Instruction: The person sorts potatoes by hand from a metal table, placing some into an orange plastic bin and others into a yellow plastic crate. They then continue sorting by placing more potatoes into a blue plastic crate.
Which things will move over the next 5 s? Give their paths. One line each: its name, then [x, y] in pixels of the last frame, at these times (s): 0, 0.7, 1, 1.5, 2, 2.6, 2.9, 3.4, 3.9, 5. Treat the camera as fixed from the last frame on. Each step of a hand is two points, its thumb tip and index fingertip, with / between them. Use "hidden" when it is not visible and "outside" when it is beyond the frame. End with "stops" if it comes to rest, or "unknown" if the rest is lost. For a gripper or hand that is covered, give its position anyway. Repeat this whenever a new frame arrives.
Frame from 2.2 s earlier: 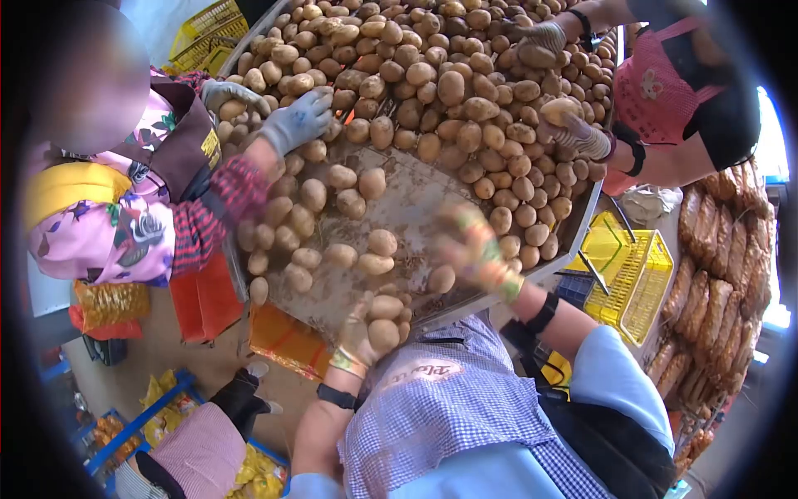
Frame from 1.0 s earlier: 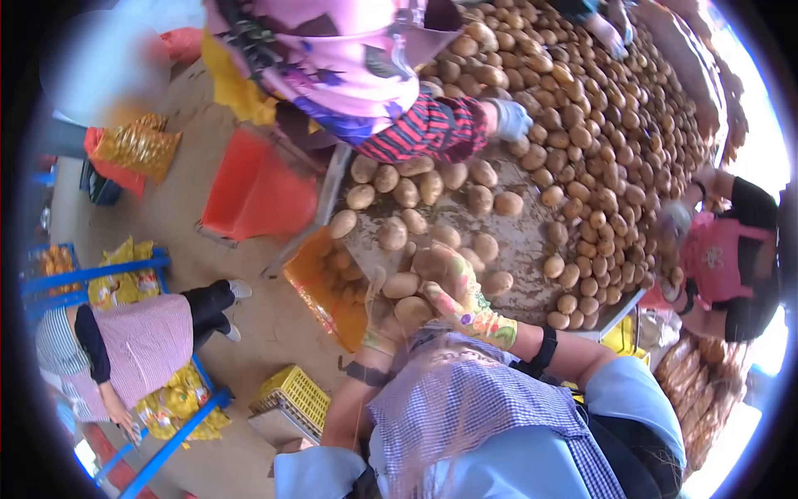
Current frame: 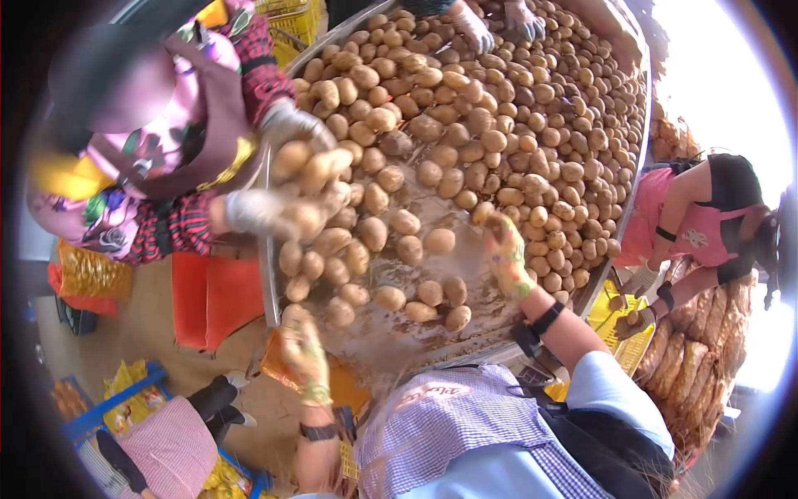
handful of brown potatoes: hidden [486, 307] [505, 341] [549, 372] hidden hidden hidden hidden hidden hidden
left hand: [304, 321]/[302, 314] [473, 291]/[486, 294] [508, 330]/[504, 330] [515, 336]/[518, 327] [490, 342]/[491, 311] [389, 362]/[375, 349] [332, 302]/[300, 280] [336, 337]/[320, 322] [350, 272]/[334, 244] [365, 323]/[339, 299]
right hand: [487, 231]/[490, 215] [499, 312]/[491, 287] [533, 318]/[512, 306] [567, 361]/[557, 355] [583, 348]/[581, 341] [398, 276]/[404, 231] [372, 343]/[353, 311] [364, 329]/[346, 310] [373, 328]/[354, 295] [415, 314]/[409, 302]

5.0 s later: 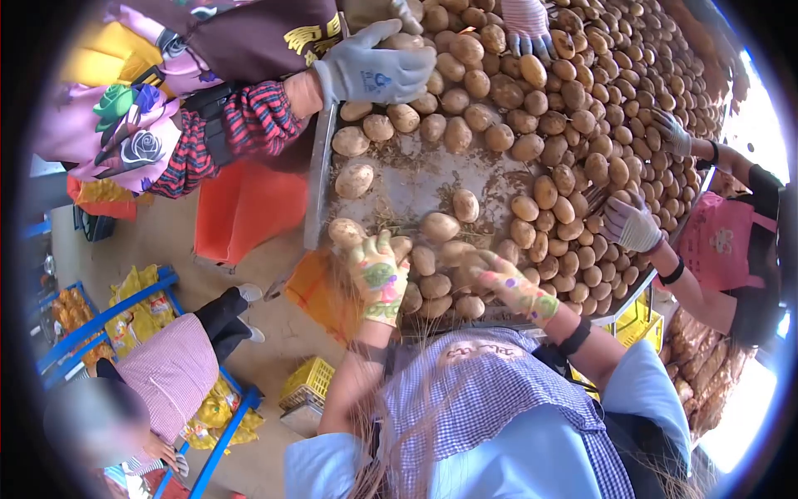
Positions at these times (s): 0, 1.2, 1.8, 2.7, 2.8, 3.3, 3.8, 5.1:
handful of brown potatoes: hidden hidden hidden hidden hidden [334, 277] [258, 258] hidden
left hand: [408, 266]/[387, 235] [329, 293]/[310, 281] [348, 320]/[343, 307] [407, 265]/[390, 238] [405, 259]/[388, 237] [309, 275]/[346, 259] [225, 257]/[249, 251] [371, 276]/[353, 252]
right hand: [472, 272]/[464, 256] [411, 318]/[391, 293] [437, 293]/[423, 265] [463, 256]/[455, 243] [476, 252]/[470, 238] [382, 253]/[374, 215] [442, 299]/[426, 268] [389, 235]/[379, 187]

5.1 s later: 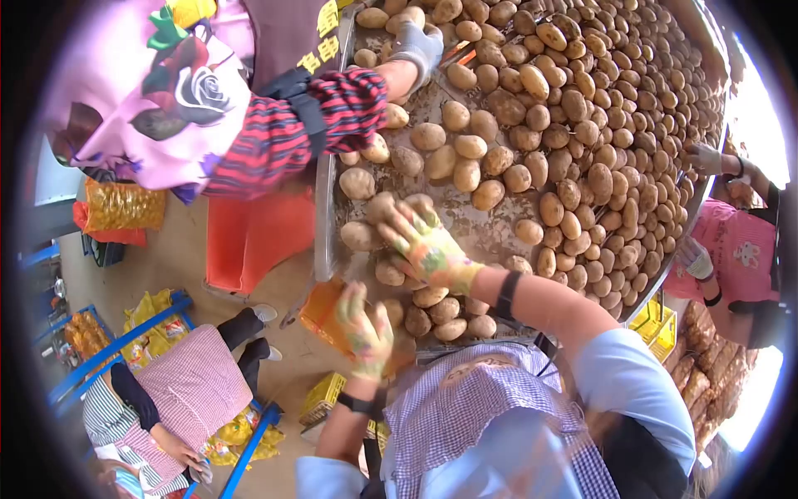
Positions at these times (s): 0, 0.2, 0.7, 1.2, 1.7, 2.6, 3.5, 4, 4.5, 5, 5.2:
handful of brown potatoes: hidden hidden hidden [401, 331] [352, 303] [369, 252] [254, 271] hidden hidden hidden hidden
small brown potato: hidden hidden hidden hidden hidden hidden hidden hidden [408, 313] [231, 281] [215, 255]
left hand: [383, 307]/[363, 286] [396, 232]/[375, 200] [369, 319]/[359, 304] [384, 308]/[401, 304] [321, 328]/[337, 283] [330, 232]/[352, 222] [232, 265]/[241, 254] [304, 248]/[296, 236] [384, 297]/[404, 291] [213, 268]/[225, 268] [191, 270]/[213, 266]
right hand: [398, 266]/[385, 220] [429, 304]/[413, 270] [428, 242]/[411, 206] [415, 277]/[408, 243] [403, 267]/[397, 244] [366, 217]/[360, 190] [455, 308]/[440, 270] [449, 191]/[434, 162] [474, 244]/[480, 205] [505, 230]/[494, 221] [514, 255]/[500, 248]

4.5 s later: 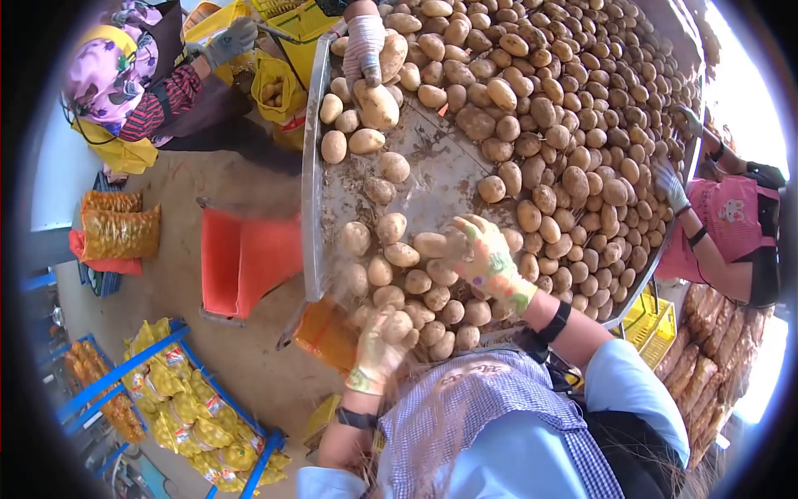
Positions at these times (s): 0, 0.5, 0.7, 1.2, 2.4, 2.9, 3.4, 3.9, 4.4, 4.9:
small brown potato: [397, 327] [227, 306] [210, 281] hidden hidden hidden hidden hidden hidden hidden
oval light brown potato: hidden hidden hidden hidden hidden hidden hidden [488, 319] [500, 348] [515, 347]
left hand: [372, 312]/[390, 306] [209, 294]/[220, 293] [188, 296]/[209, 292] [431, 336]/[433, 314] [469, 322]/[450, 284] [402, 333]/[383, 306] [433, 309]/[410, 283] [496, 310]/[493, 299] [513, 344]/[505, 322] [517, 347]/[518, 323]
right hand: [453, 255]/[455, 218] [481, 240]/[471, 232] [491, 263]/[478, 258] [454, 308]/[418, 319] [507, 197]/[530, 155] [480, 131]/[499, 83] [496, 181]/[489, 159] [512, 295]/[471, 292] [533, 350]/[480, 331] [522, 318]/[497, 355]

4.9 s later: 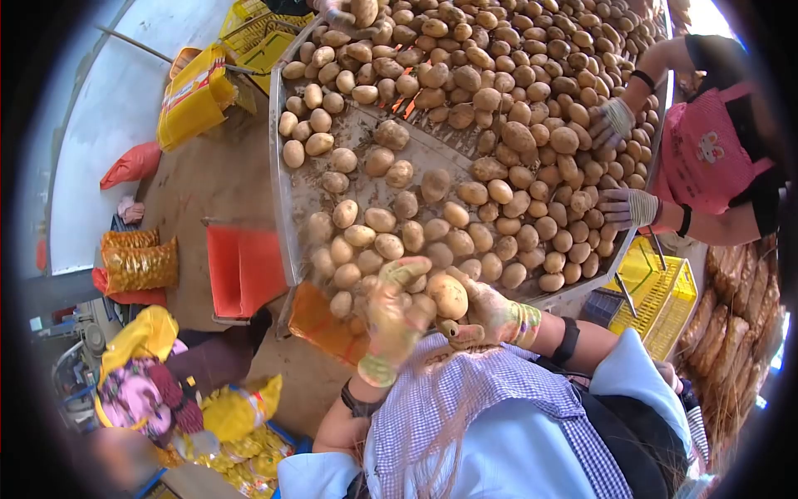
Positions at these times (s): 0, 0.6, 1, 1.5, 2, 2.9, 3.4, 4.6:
oval light brown potato: [446, 296] [523, 308] [624, 297] hidden hidden hidden hidden hidden
handful of small potatoes: hidden hidden hidden hidden [341, 281] [421, 292] [443, 292] [411, 324]
left hand: [429, 287]/[426, 264] [468, 280]/[472, 264] [470, 279]/[479, 278] [427, 289]/[410, 256] [352, 301]/[333, 281] [423, 277]/[435, 250] [454, 281]/[465, 256] [393, 312]/[431, 306]
right hand: [452, 267]/[423, 303] [546, 287]/[510, 287] [637, 292]/[632, 291] [517, 225]/[544, 186] [483, 272]/[476, 246] [464, 233]/[461, 218] [526, 223]/[534, 206] [435, 284]/[416, 264]

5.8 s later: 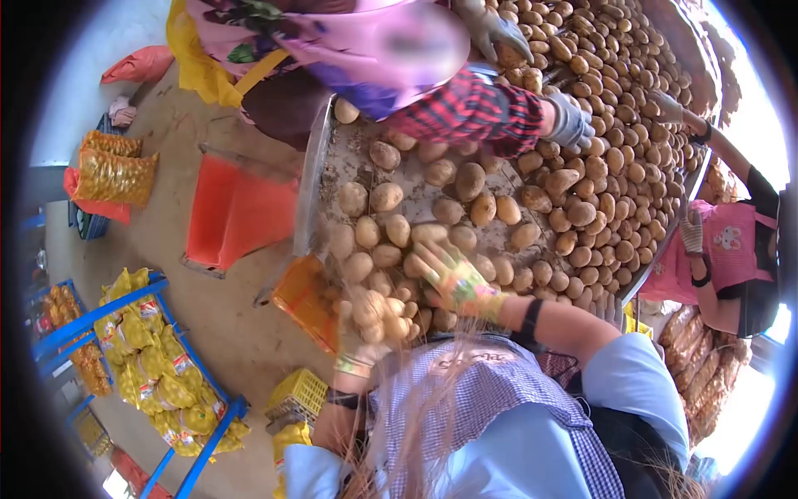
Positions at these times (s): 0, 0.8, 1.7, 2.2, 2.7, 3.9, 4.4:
left hand: [337, 303]/[388, 286] [321, 243]/[310, 231] [354, 241]/[346, 226] [394, 215]/[371, 201] [383, 266]/[357, 234] [427, 239]/[433, 239] [411, 221]/[435, 224]
right hand: [433, 293]/[417, 256] [455, 322]/[441, 283] [453, 295]/[441, 264] [420, 284]/[416, 234] [489, 240]/[515, 201] [479, 219]/[482, 202] [478, 163]/[481, 152]

